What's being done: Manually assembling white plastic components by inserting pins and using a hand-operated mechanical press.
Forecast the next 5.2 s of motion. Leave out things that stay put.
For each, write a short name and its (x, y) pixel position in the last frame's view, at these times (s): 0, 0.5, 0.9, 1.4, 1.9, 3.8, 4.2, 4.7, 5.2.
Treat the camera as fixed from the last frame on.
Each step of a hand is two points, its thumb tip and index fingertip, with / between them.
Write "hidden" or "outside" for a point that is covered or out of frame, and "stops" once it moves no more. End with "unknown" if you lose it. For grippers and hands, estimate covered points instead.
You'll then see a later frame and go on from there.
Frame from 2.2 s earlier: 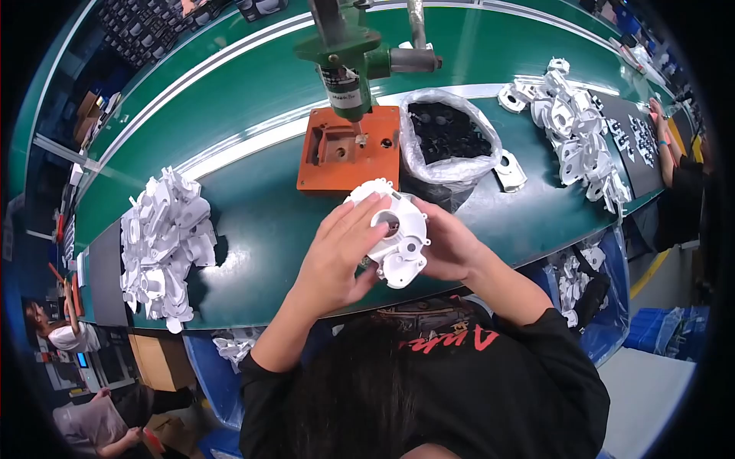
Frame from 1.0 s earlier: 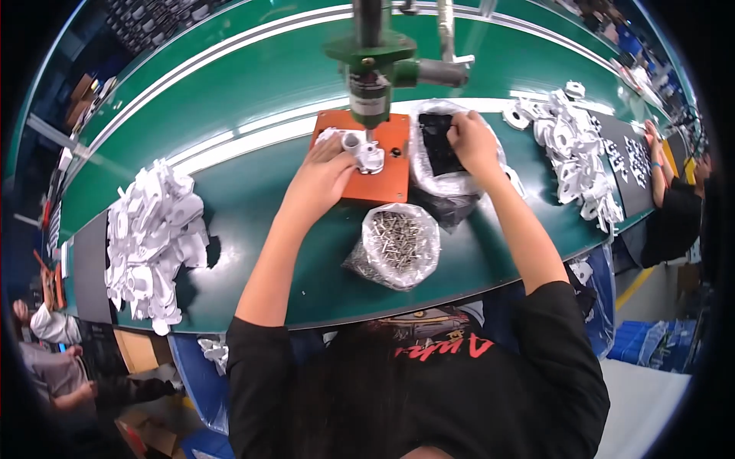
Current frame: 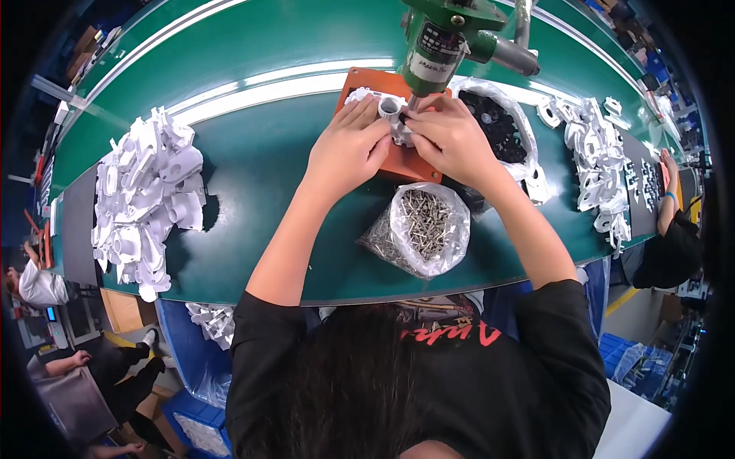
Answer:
metal press lever with red knob: (524, 18) (524, 18) (524, 18) (524, 18) (524, 18) (532, 1) outside stops
white plastic housing assembly: (385, 115) (391, 119) (382, 121) (380, 119) (381, 117) (400, 118) (430, 114) (388, 9) (388, 9)
small metal pin: hidden hidden (435, 189) (414, 113) (412, 113) hidden hidden hidden hidden
left hand: (385, 136)/(382, 127) (385, 135)/(385, 124) (383, 135)/(384, 123) (385, 135)/(385, 125) (385, 135)/(383, 126) (383, 126)/(379, 93) (374, 109)/(368, 81) (272, 91)/(257, 64) (154, 168)/(130, 153)
right hand: (418, 135)/(413, 125) (432, 213)/(435, 208) (439, 192)/(440, 187) (418, 106)/(425, 111) (416, 106)/(415, 106) outside (560, 120)/(571, 104) (580, 146)/(584, 147) (578, 126)/(592, 125)

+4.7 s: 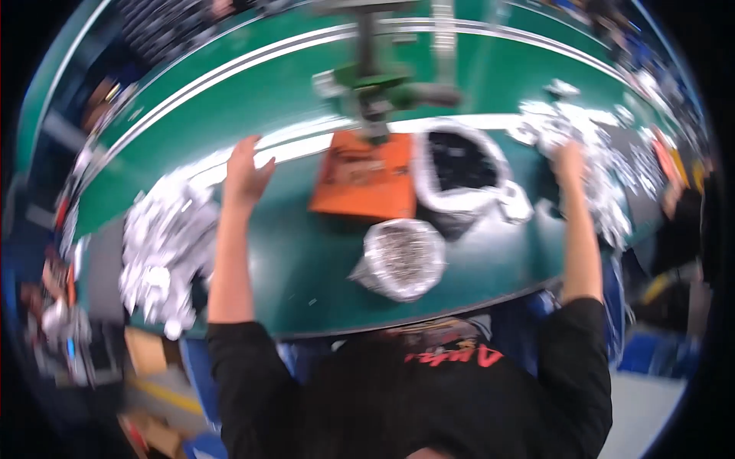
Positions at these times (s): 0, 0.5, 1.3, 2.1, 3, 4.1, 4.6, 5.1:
white plastic housing with spout: hidden (167, 205) (249, 216) (332, 236) (385, 244) (376, 232) (405, 249) (353, 174)
white plastic cover plate: hidden (558, 135) (497, 172) (437, 222) (395, 240) (387, 238) (409, 255) (355, 182)
left hand: (271, 155)/(256, 133) (178, 220)/(157, 207) (209, 203)/(212, 192) (325, 247)/(321, 239) (372, 240)/(373, 216) (390, 230)/(378, 218) (377, 267)/(392, 245) (334, 194)/(338, 180)
right hand: (560, 153)/(566, 153) (551, 134)/(565, 129) (499, 186)/(504, 157) (444, 245)/(445, 202) (403, 261)/(394, 237) (386, 271)/(388, 240) (426, 208)/(394, 230) (437, 168)/(437, 158)

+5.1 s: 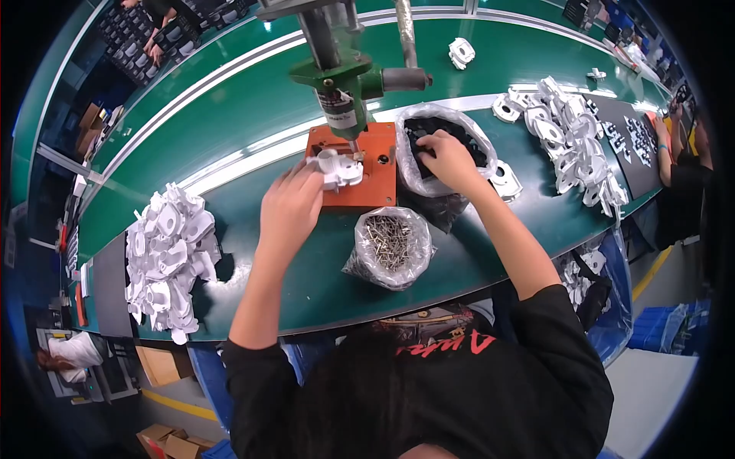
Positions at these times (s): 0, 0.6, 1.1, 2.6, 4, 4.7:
small black plastic disc: hidden (406, 141) (360, 158) stops
left hand: (317, 191)/(320, 177) (339, 184)/(339, 173) (342, 178)/(339, 173) unknown
right hand: (421, 154)/(420, 145) (411, 141)/(414, 137) (364, 159)/(369, 140) (399, 239)/(405, 232) (369, 150)/(366, 144) (372, 130)/(370, 126)

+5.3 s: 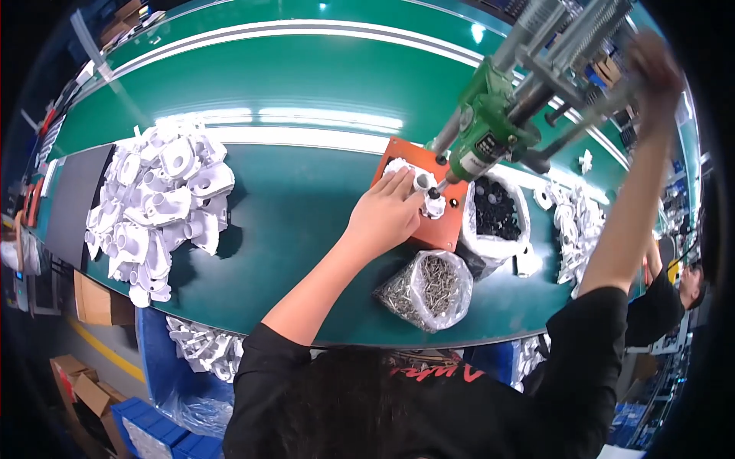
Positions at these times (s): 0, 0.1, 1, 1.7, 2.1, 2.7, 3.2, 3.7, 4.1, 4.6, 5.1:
metal press lever with red knob: (591, 118) (577, 198) (556, 121) stops
white plastic housing with spout: (418, 187) (403, 190) (368, 140) (348, 107) (348, 107) (348, 107) (348, 107) hidden hidden hidden hidden
white plastic cover plate: hidden hidden (364, 147) (348, 115) (348, 115) (348, 115) hidden hidden hidden hidden hidden
white plastic housing with spout: hidden hidden hidden (196, 216) (195, 229) (313, 246) (462, 291) (459, 291) (458, 286) (461, 280) (457, 242)
white plastic cover plate: hidden hidden hidden hidden (555, 273) (500, 293) (483, 294) (471, 294) (466, 290) (468, 284) (463, 251)
left hand: (411, 207)/(414, 194) (410, 210)/(413, 194) (366, 150)/(349, 135) (215, 222)/(191, 205) (205, 225)/(185, 218) (295, 244)/(293, 221) (449, 289)/(457, 268) (450, 288)/(458, 269) (449, 280)/(456, 261) (448, 276)/(452, 255) (433, 264)/(444, 244)
right hand: (604, 48)/(605, 33) (592, 181)/(596, 163) (529, 231)/(538, 218) (565, 275)/(564, 274) (569, 281)/(563, 274) (515, 308)/(518, 251) (479, 315)/(479, 252) (467, 315)/(464, 253) (468, 306)/(460, 246) (468, 298)/(463, 246) (492, 240)/(474, 217)

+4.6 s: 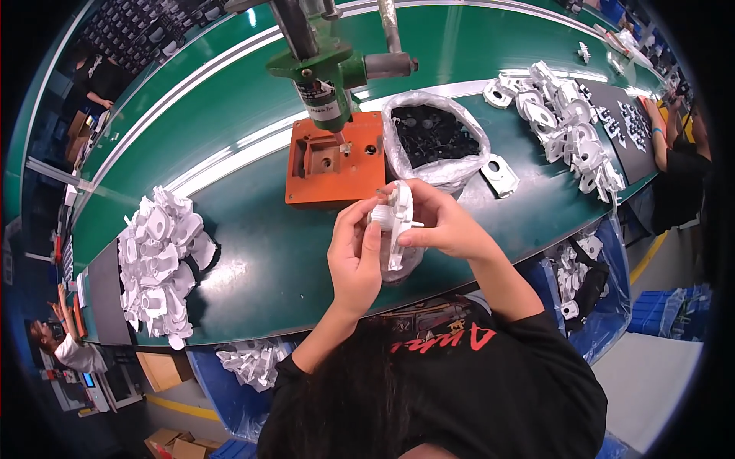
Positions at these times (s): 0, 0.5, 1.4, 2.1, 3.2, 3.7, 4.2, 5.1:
metal press lever with red knob: (389, 24) (389, 24) (389, 24) (389, 24) (389, 24) (389, 24) (389, 24) (455, 135)
white plastic housing with spout: (393, 223) (379, 186) (332, 152) stops
white plastic cover plate: (403, 225) (389, 191) hidden hidden hidden hidden hidden hidden
small black plastic disc: hidden hidden (375, 147) (351, 149) stops
left hand: (376, 224)/(373, 201) (364, 217)/(360, 194) (329, 172)/(324, 169) (333, 172)/(324, 171) (331, 172)/(325, 171) (330, 172)/(325, 171) (332, 172)/(328, 170) (331, 177)/(318, 158)
right hand: (401, 241)/(385, 186) (414, 167)/(395, 151) (379, 141)/(381, 134) (356, 142)/(360, 123) (354, 140)/(364, 141) (348, 142)/(353, 139) (361, 127)/(365, 128) (480, 315)/(501, 287)

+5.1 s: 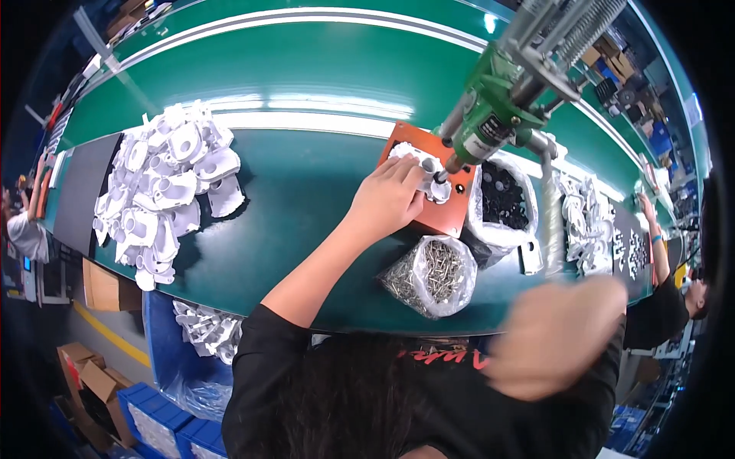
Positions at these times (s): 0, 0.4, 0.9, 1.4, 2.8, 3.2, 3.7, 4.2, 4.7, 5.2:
metal press lever with red knob: (554, 224) (596, 106) (566, 105) stops
white plastic housing with spout: (423, 171) (441, 173) (395, 83) (512, 85) (512, 85) (512, 85) (512, 85) (512, 85) hidden hidden
white plastic cover plate: hidden hidden (388, 88) (400, 51) hidden hidden hidden hidden hidden hidden
white plastic housing with spout: hidden hidden hidden (214, 139) (474, 251) (466, 253) (439, 175) (426, 168) stops
white plastic cover plate: hidden hidden hidden (547, 186) (477, 269) (467, 264) (438, 184) hidden hidden hidden
left hand: (418, 191)/(418, 168) (431, 177)/(434, 150) (399, 110)/(389, 82) (234, 165)/(222, 147) (461, 226)/(451, 204) (469, 284)/(479, 236) (417, 191)/(430, 178) (416, 187)/(414, 177) stops
right hand: (514, 366)/(535, 349) (640, 79)/(614, 62) (539, 176)/(551, 179) (536, 193)/(551, 188) (507, 244)/(478, 221) (483, 226)/(450, 218) (499, 186)/(502, 181) (498, 186)/(504, 184) (440, 170)/(442, 167) (446, 238)/(449, 232)

